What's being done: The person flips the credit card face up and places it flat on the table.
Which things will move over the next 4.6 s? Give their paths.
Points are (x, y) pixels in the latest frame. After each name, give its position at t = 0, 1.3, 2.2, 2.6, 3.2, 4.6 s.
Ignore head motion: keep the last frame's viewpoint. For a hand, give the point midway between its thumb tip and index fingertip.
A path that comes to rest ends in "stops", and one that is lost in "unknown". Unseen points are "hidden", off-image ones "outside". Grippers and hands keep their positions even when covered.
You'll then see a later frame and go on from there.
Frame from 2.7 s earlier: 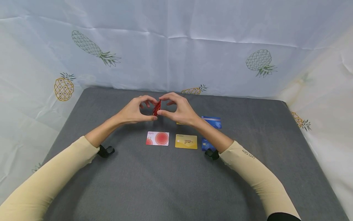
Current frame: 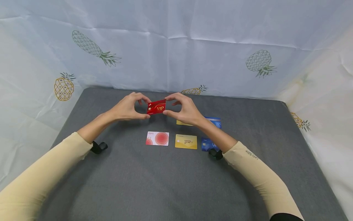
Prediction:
red VIP card: (157, 107) (160, 115) (160, 117) (161, 117) (168, 121) (168, 121)
yellow credit card: (183, 123) (183, 123) (183, 123) (183, 123) (183, 123) (203, 120)
left hand: (148, 110) (151, 115) (152, 117) (153, 116) (167, 115) (180, 119)
right hand: (164, 106) (168, 115) (168, 117) (170, 116) (179, 117) (194, 121)

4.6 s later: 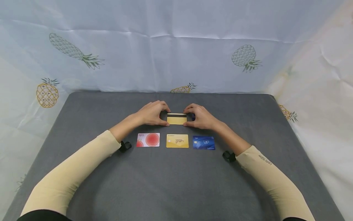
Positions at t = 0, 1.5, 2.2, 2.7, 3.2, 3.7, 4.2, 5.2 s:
yellow credit card: (177, 119) (176, 115) (176, 113) (176, 112) (175, 112) (175, 111) (174, 110) (172, 110)
left hand: (169, 119) (168, 115) (168, 113) (168, 112) (168, 111) (169, 111) stops
right hand: (183, 120) (182, 116) (181, 114) (181, 115) (180, 114) (180, 114) (180, 114) (181, 111)

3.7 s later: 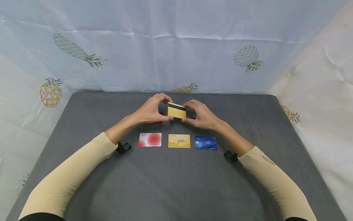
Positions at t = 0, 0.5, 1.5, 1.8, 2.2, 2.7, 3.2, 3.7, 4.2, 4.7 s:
right hand: (182, 114) (182, 114) (183, 111) (184, 105) (184, 103) (182, 102) (180, 103) stops

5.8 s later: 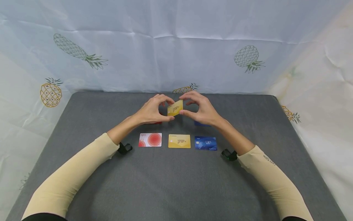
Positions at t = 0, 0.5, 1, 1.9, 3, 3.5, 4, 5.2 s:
yellow credit card: (175, 109) (175, 107) (176, 108) (176, 109) (177, 114) (177, 116) (177, 118) (179, 119)
left hand: (173, 111) (170, 111) (169, 112) (168, 112) (169, 116) (169, 118) (169, 119) (173, 118)
right hand: (180, 105) (181, 105) (182, 105) (184, 107) (186, 114) (185, 116) (185, 118) (189, 117)

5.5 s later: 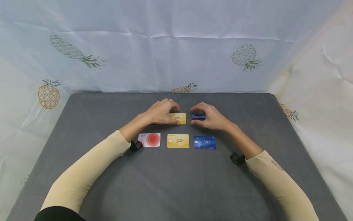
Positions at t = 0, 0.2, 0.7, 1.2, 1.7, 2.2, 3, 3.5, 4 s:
blue credit card: (200, 118) (200, 118) (200, 118) (205, 120) (207, 121) (209, 122) stops
left hand: (179, 117) (185, 118) (194, 120) stops
right hand: (191, 117) (194, 118) (201, 118) (208, 120) stops

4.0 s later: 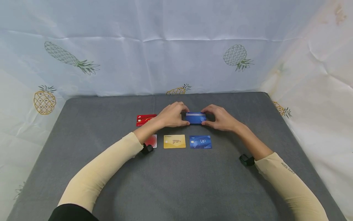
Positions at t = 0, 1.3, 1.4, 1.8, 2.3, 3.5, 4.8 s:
blue credit card: (196, 118) (196, 115) (196, 114) (196, 113) (196, 114) (193, 113) (194, 111)
left hand: (189, 119) (189, 115) (189, 114) (189, 113) (190, 113) (192, 112) (195, 113)
right hand: (203, 118) (201, 117) (201, 117) (200, 116) (201, 117) (200, 116) (200, 108)

